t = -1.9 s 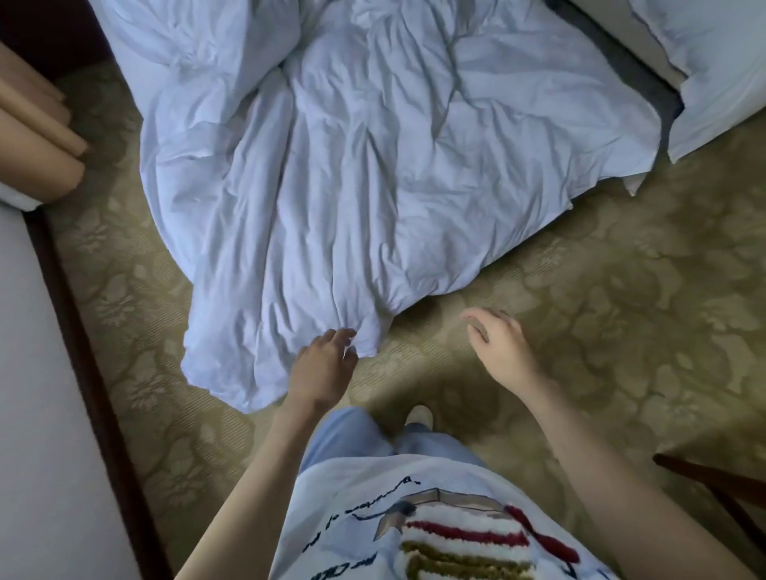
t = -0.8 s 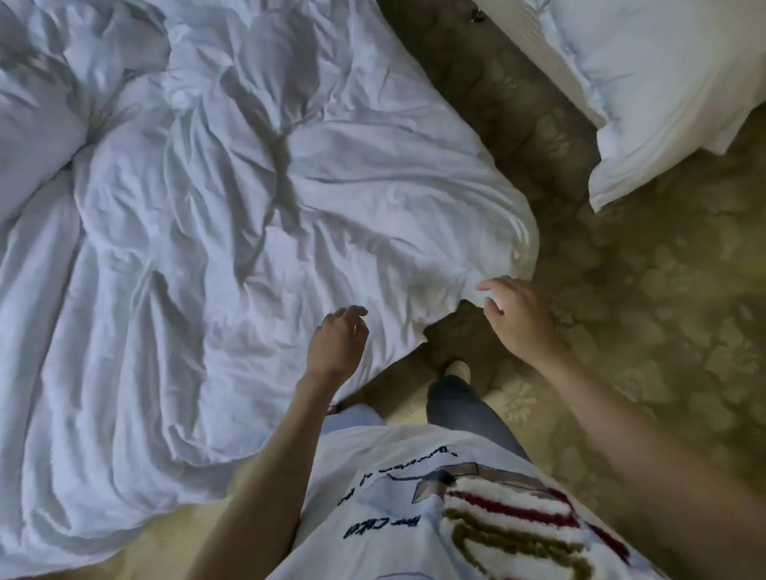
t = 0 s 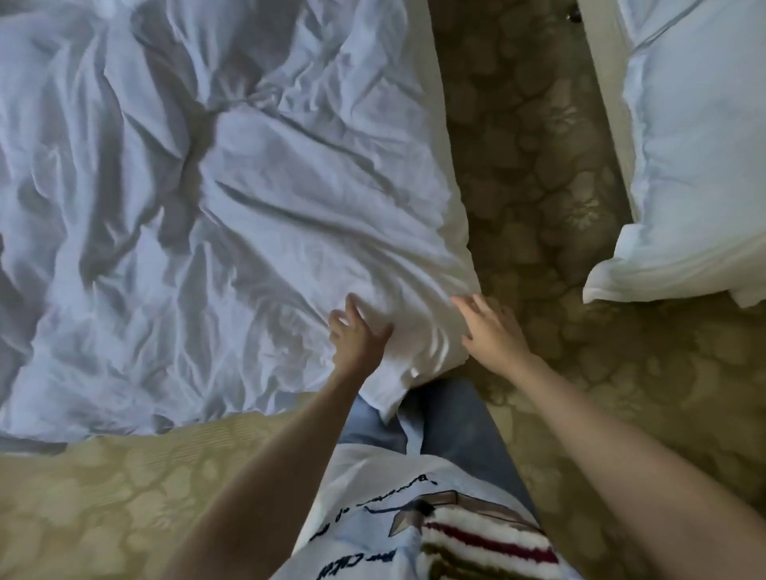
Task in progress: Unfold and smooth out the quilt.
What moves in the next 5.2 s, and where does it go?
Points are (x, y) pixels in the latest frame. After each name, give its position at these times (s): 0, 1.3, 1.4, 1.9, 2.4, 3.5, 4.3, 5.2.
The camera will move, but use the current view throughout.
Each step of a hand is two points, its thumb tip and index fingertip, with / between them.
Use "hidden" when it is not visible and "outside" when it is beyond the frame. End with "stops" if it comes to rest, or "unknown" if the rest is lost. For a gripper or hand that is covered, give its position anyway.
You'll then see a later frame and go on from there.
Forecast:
white quilt: (203, 167) (342, 235) (324, 233) (174, 159) (174, 159) (174, 159) (151, 226) (137, 146)
left hand: (391, 325)/(352, 298) (500, 400)/(494, 386) (499, 405)/(484, 380) (459, 493)/(453, 468) (319, 537)/(317, 518) outside (1, 412)/(17, 391) outside
right hand: (467, 331)/(453, 292) (591, 356)/(591, 361) (594, 353)/(580, 350) (564, 408)/(544, 394) (428, 412)/(406, 404) (123, 394)/(104, 369) (149, 398)/(136, 393) outside

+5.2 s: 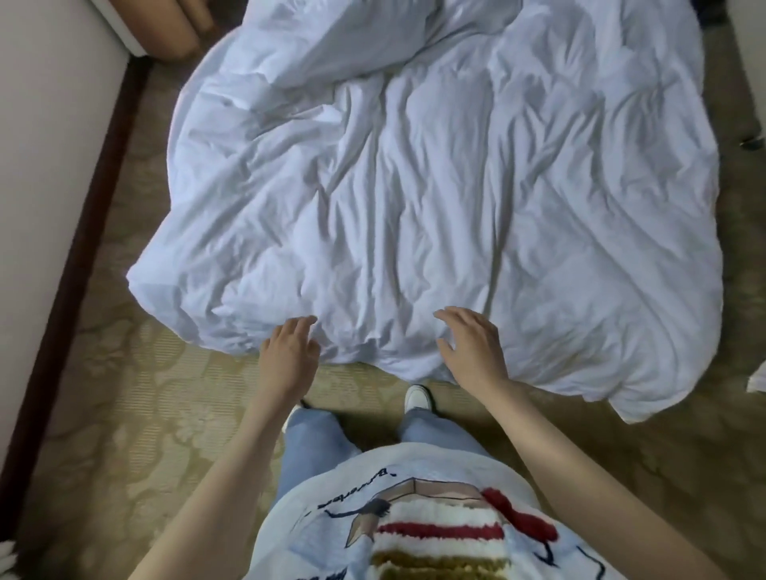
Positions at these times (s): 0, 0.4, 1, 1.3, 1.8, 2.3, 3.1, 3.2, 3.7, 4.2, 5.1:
white quilt: (449, 149) (449, 149) (449, 149) (449, 149) (449, 149) (449, 149) (386, 153) (383, 160) (380, 117) (348, 58) (459, 205)
left hand: (310, 340)/(311, 317) (139, 338)/(151, 324) (11, 225)/(30, 226) outside/(11, 152) (19, 40)/(27, 36) outside (292, 43)/(301, 63) (307, 49)/(306, 73) outside/(263, 14) outside outside
right hand: (444, 338)/(436, 312) (289, 319)/(289, 303) (156, 246)/(166, 234) (116, 172)/(128, 160) (89, 91)/(107, 87) (161, 50)/(178, 49) (241, 82)/(284, 92) (244, 87)/(284, 97) (204, 44)/(248, 43) outside outside

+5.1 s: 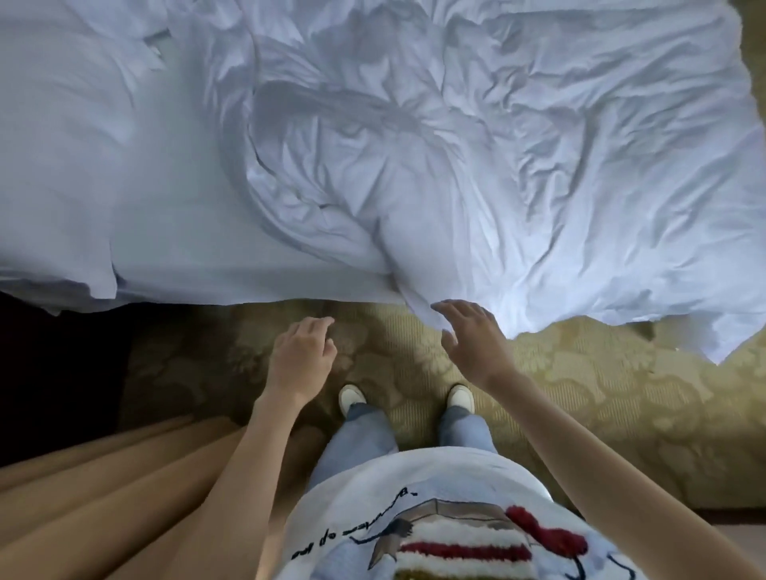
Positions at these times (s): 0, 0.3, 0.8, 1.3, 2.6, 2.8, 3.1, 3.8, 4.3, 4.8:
white quilt: (479, 138) (479, 138) (479, 138) (384, 110) (256, 125) (241, 128) (163, 133) outside (30, 149) (30, 149)
left hand: (330, 339)/(330, 316) (268, 317)/(271, 295) (274, 257)/(284, 223) (284, 236)/(289, 227) (80, 229)/(95, 222) (67, 237)/(84, 229) outside/(4, 196) outside outside outside
right hand: (446, 330)/(433, 301) (378, 307)/(368, 277) (348, 229)/(337, 204) (327, 266)/(324, 223) (195, 292)/(212, 261) (192, 292)/(197, 264) (93, 263)/(96, 257) outside outside outside

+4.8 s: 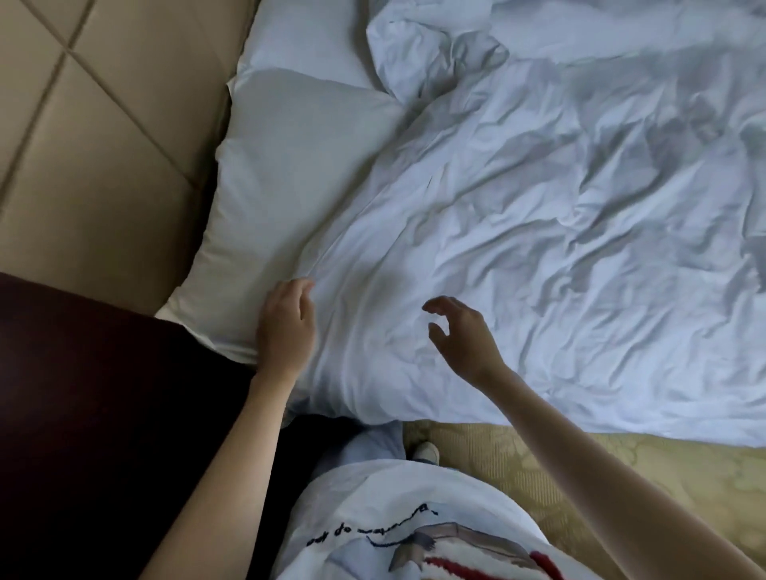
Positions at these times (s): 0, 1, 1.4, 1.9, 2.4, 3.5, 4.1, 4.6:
white quilt: (574, 227) (484, 132) (436, 153) (401, 150) (392, 168) (533, 214) stops
left hand: (301, 297)/(310, 286) (343, 246)/(319, 243) (282, 256)/(285, 271) (242, 280)/(247, 286) (223, 297)/(233, 313) (501, 358)/(494, 352) (644, 325)/(635, 323) outside
right hand: (433, 325)/(423, 307) (404, 180)/(387, 176) (337, 130)/(344, 142) (289, 161)/(283, 142) (286, 230)/(283, 202) (598, 389)/(588, 369) outside/(758, 404) outside

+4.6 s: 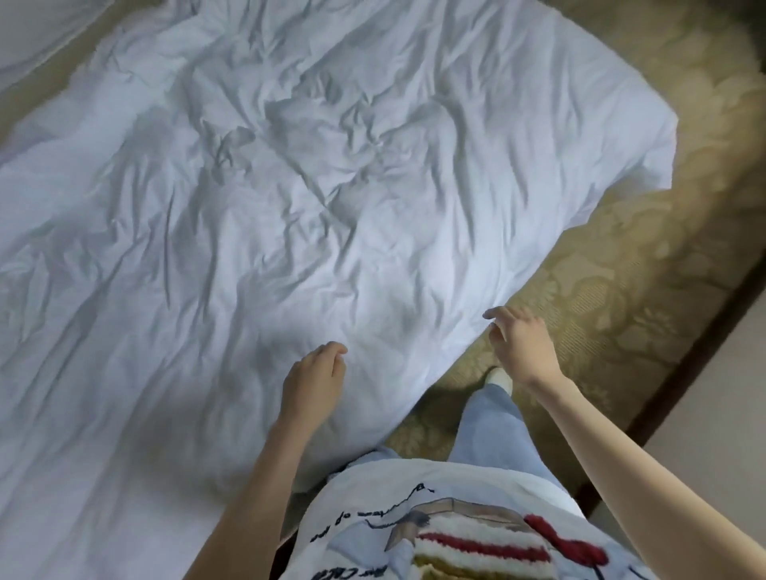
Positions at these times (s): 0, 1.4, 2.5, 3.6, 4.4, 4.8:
white quilt: (275, 215) (275, 215) (496, 113) (352, 180) stops
left hand: (336, 354)/(341, 348) (565, 130)/(553, 135) (616, 125)/(580, 106) (705, 46)/(675, 56) outside outside
right hand: (497, 330)/(489, 317) (687, 26)/(666, 31) (626, 90)/(636, 85) outside outside outside

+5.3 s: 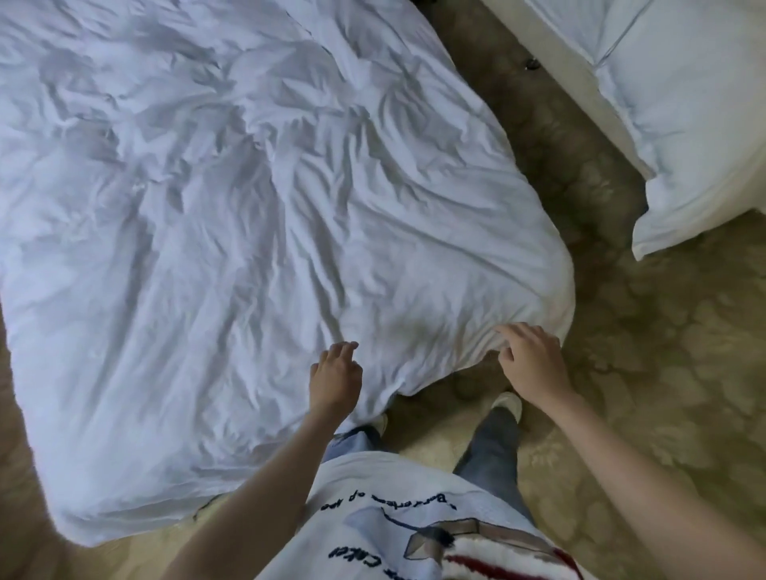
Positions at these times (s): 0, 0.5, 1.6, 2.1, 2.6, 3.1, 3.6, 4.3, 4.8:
white quilt: (227, 203) (227, 203) (422, 215) (497, 168) (218, 240) stops
left hand: (350, 362)/(353, 341) (468, 348)/(452, 323) (520, 290)/(504, 286) (576, 291)/(569, 286) (573, 277)/(543, 277) (548, 210)/(534, 210) (538, 75)/(520, 83) outside outside
right hand: (511, 349)/(498, 331) (613, 292)/(598, 277) (569, 228)/(570, 226) (661, 190)/(672, 182) (632, 210)/(610, 199) (584, 119)/(567, 119) outside outside outside

